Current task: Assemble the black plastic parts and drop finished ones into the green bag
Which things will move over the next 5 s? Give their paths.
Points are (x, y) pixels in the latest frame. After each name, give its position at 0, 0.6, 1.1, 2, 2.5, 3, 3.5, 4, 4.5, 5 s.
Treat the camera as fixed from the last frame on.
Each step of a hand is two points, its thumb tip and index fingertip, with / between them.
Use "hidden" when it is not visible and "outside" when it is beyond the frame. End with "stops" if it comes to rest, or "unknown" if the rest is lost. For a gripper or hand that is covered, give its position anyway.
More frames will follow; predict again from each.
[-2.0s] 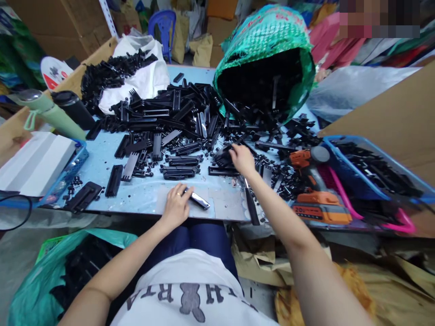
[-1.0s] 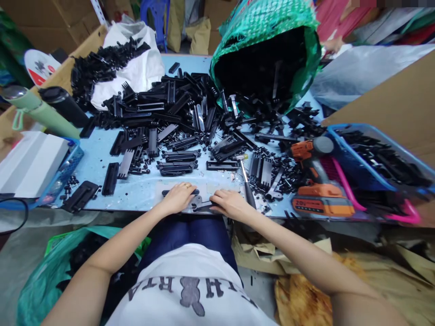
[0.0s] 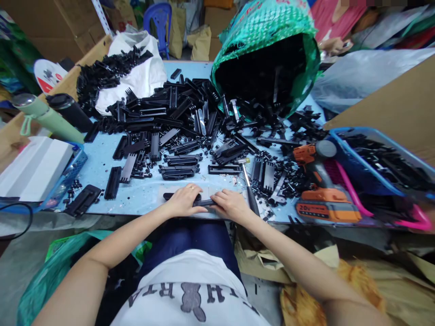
black hinged plastic assembly: (182, 197) (187, 198) (187, 198) (185, 198) (187, 197) (204, 264) (177, 186) (173, 186) stops
black forked plastic strut: (212, 203) (218, 204) (218, 204) (212, 204) (211, 203) (213, 260) hidden hidden hidden hidden
black slotted plastic plate: hidden hidden hidden hidden hidden hidden hidden (120, 143) (121, 131) (171, 202)
black pronged plastic plate: hidden hidden hidden hidden hidden hidden hidden (167, 132) (188, 164) (205, 201)
left hand: (206, 203)/(203, 189) (207, 152)/(208, 151) (188, 166)/(189, 163) (192, 208)/(192, 193) (193, 207)/(192, 193) (179, 251)/(197, 247) (183, 194)/(186, 184) (121, 139)/(117, 136) (128, 131)/(123, 132) (175, 208)/(176, 199)
right hand: (211, 205)/(212, 199) (225, 153)/(224, 151) (216, 154)/(214, 151) (202, 199)/(202, 199) (207, 208)/(213, 197) (217, 242)/(196, 235) (174, 167)/(174, 158) (169, 140)/(166, 136) (184, 164)/(182, 156) (202, 207)/(197, 195)

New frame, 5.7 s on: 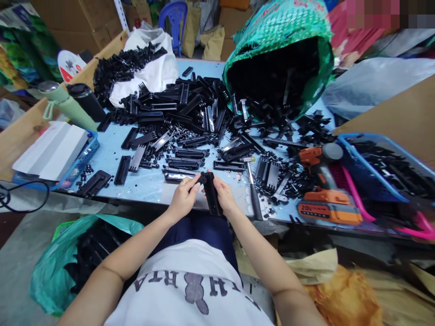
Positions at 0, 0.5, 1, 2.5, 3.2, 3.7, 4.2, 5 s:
black slotted plastic plate: (196, 183) (200, 183) (187, 171) (208, 184) (202, 197) (197, 193) (191, 192) (189, 192)
black forked plastic strut: hidden hidden hidden hidden hidden (257, 123) (221, 182) (208, 219)
left hand: (199, 185)/(202, 174) (203, 187)/(206, 175) (188, 170)/(190, 162) (204, 180)/(208, 167) (192, 200)/(199, 186) (192, 193)/(202, 187) (208, 179)/(208, 178) (202, 198)/(204, 191)
right hand: (213, 178)/(206, 171) (214, 179)/(207, 168) (225, 170)/(208, 177) (212, 182)/(210, 165) (241, 147)/(241, 141) (257, 126)/(254, 124) (216, 191)/(211, 188) (210, 223)/(211, 217)

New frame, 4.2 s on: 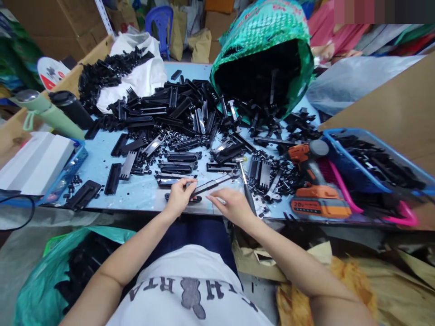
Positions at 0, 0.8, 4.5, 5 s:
black forked plastic strut: (213, 186) (203, 223) hidden hidden
left hand: (200, 184)/(200, 182) (196, 202)/(197, 195) (211, 283)/(234, 260) (206, 324)/(236, 264)
right hand: (208, 196)/(204, 192) (205, 228)/(206, 220) unknown

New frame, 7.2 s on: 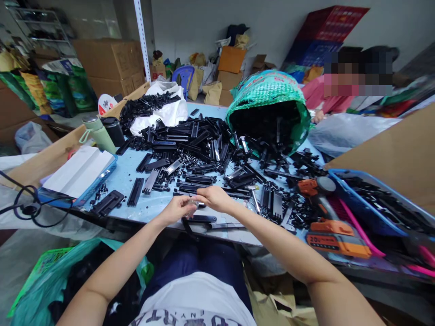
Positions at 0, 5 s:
small clear glass jar: (193, 202) (387, 281)
left hand: (198, 207)/(196, 210) outside/(362, 292)

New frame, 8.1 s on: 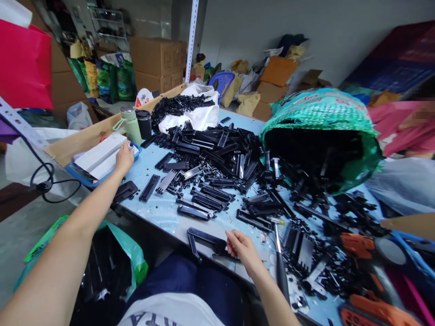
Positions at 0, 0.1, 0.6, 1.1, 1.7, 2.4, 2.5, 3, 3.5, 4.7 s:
black slotted plastic plate: (207, 238) (207, 238) (207, 238) (207, 238) (207, 238) (207, 238) (207, 238) (208, 239) (206, 238) (223, 320)
black forked plastic strut: (230, 253) (230, 255) (240, 258) (239, 257) (242, 258) (239, 257) (239, 257) (239, 257) (239, 257) outside
white folded paper sheets: (101, 155) (101, 155) (107, 153) (111, 157) stops
left hand: (133, 151)/(131, 144) (134, 151)/(132, 145) (137, 151)/(133, 151) (176, 169)/(174, 162) (217, 173)/(218, 173) (202, 203)/(202, 204) (195, 217)/(195, 218) (196, 231)/(199, 230) (193, 232)/(197, 229) (212, 307)/(229, 311)
right hand: (225, 231)/(229, 245) (225, 231)/(229, 246) (231, 236)/(234, 250) (259, 251)/(261, 266) (263, 240)/(265, 249) (260, 191)/(260, 188) (261, 191)/(260, 187) (236, 238)/(236, 240) (227, 245)/(226, 250) (254, 315)/(230, 297)

